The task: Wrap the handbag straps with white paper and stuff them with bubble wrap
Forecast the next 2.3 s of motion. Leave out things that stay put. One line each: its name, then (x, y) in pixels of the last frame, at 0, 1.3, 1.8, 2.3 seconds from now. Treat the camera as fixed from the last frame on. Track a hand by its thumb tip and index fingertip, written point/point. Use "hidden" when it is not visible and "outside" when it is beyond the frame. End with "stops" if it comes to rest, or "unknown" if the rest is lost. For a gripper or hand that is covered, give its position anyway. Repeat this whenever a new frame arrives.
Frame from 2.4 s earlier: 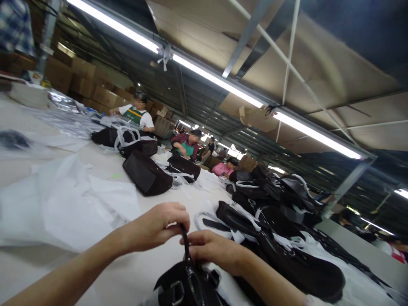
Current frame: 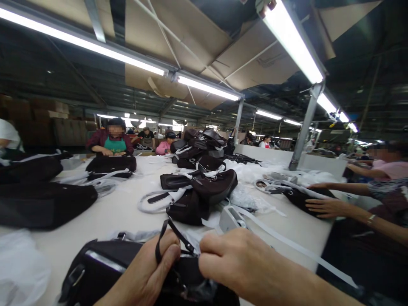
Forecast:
black handbag with wrapped handles: (143, 276) (157, 282) (149, 266) (124, 279)
left hand: (182, 242)/(180, 264) (163, 301)/(162, 290) unknown
right hand: (215, 264)/(215, 281) (229, 234)/(226, 255) (176, 249)/(177, 241) (175, 172)/(175, 172)

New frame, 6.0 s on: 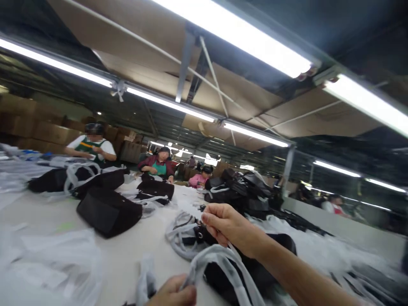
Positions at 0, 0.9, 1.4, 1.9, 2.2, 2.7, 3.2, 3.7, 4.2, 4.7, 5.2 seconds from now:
black handbag with wrapped handles: (185, 297) (217, 286) (208, 268) (216, 271) (222, 274) (214, 274) (213, 273) (227, 274) (221, 275) (223, 277) (223, 278)
short white paper strip: hidden (221, 233) (228, 215) (233, 205) (240, 210) (232, 213) (229, 214) (231, 212) (226, 213) stops
left hand: (206, 289)/(194, 300) (239, 213)/(220, 236) (233, 218)/(223, 218) (241, 217)/(234, 220) (241, 207)/(232, 214) (227, 207)/(227, 206) (225, 210)/(225, 209) (223, 210)/(223, 218) (220, 213)/(219, 223) (218, 219)/(220, 225) (217, 215)/(220, 222)
right hand: (195, 215)/(208, 227) (229, 257)/(235, 264) (228, 233)/(232, 244) (239, 221)/(230, 224) (254, 209)/(238, 221) (235, 213)/(231, 224) (226, 207)/(226, 223) (230, 208)/(227, 226) (223, 210)/(221, 227) (223, 210)/(220, 226) (224, 208)/(222, 209)

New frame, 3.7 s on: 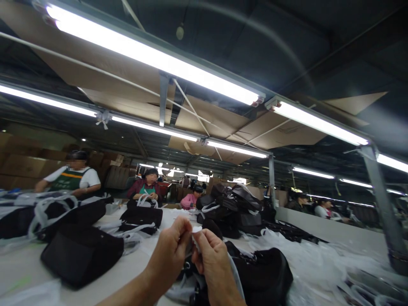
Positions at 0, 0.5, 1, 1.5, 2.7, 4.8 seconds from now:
black handbag with wrapped handles: (188, 297) (184, 300) (186, 302) (187, 303) outside outside
short white paper strip: (196, 231) (192, 233) (191, 235) (193, 233) (191, 257) hidden
left hand: (189, 231)/(189, 239) (186, 234)/(186, 244) (185, 240)/(188, 246) (184, 236)/(187, 243) (183, 268)/(184, 273) outside
right hand: (193, 227)/(194, 246) (189, 230)/(189, 248) (187, 230)/(189, 248) (189, 228)/(193, 230) (253, 121)/(247, 136) outside

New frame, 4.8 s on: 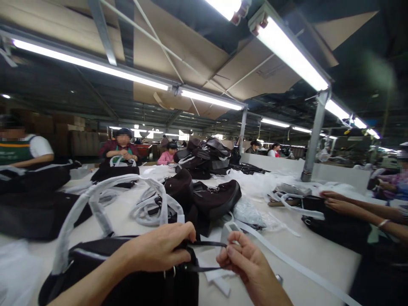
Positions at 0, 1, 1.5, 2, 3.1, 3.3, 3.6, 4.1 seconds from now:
black handbag with wrapped handles: (118, 276) (117, 258) (116, 259) (120, 256) (120, 255) (120, 257) (121, 257) (121, 252)
left hand: (183, 257)/(193, 247) (185, 249)/(197, 243) (182, 268)/(194, 252) (187, 268)/(195, 255) (186, 257)/(185, 265) (185, 256)/(184, 264) (187, 246)/(186, 262) (184, 250)/(186, 264)
right hand: (223, 244)/(226, 244) (221, 236)/(225, 235) (218, 237)/(221, 231) (230, 235)/(222, 231) (208, 246)/(218, 258) (212, 242)/(217, 246) (212, 243)/(210, 243) (212, 255)/(202, 244)

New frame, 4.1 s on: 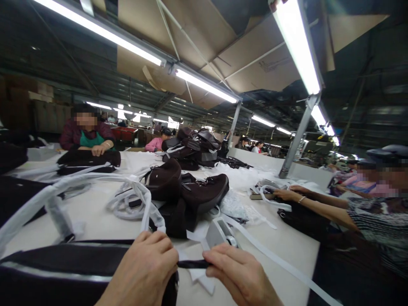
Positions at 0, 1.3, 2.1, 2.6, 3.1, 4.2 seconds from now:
black handbag with wrapped handles: (80, 276) (77, 270) (71, 265) (66, 271) (57, 280) (30, 291)
white paper sleeve: (198, 272) (201, 252) (202, 243) hidden hidden (190, 236)
left hand: (171, 260)/(172, 278) (165, 241)/(168, 252) (160, 249)/(170, 260) (158, 252)/(175, 254) (160, 256)/(175, 257) (151, 248)/(163, 247)
right hand: (207, 270)/(195, 258) (201, 255)/(196, 257) (198, 241)/(199, 249) unknown

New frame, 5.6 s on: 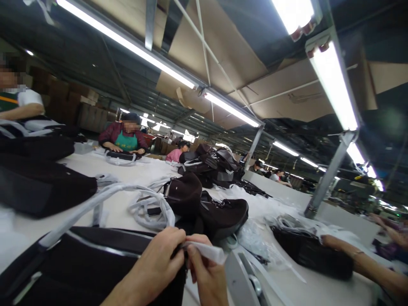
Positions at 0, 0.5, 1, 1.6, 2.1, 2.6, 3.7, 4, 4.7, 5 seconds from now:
black handbag with wrapped handles: (92, 268) (98, 271) (95, 273) (93, 273) (94, 272) (89, 275) (87, 277) (86, 276) (127, 272) (128, 273)
white paper sleeve: (205, 251) (217, 271) (220, 281) (209, 260) (205, 252) (200, 247) (181, 250) (181, 252) (199, 241) (200, 241)
left hand: (179, 251)/(182, 259) (169, 284)/(189, 257) (176, 284)/(190, 280) (180, 270)/(188, 273) (180, 265)/(188, 267) (175, 256)/(181, 262) (176, 253)/(179, 259) (176, 256)/(179, 264) (184, 252)/(180, 261) (184, 253)/(181, 262)
right hand: (189, 250)/(187, 245) (202, 249)/(192, 256) (204, 260)/(195, 263) (193, 269)/(198, 256) (188, 260)/(194, 252) (206, 272)/(194, 274) (184, 249)/(182, 256) (187, 250)/(186, 257) (269, 285)/(282, 305) (267, 303)/outside

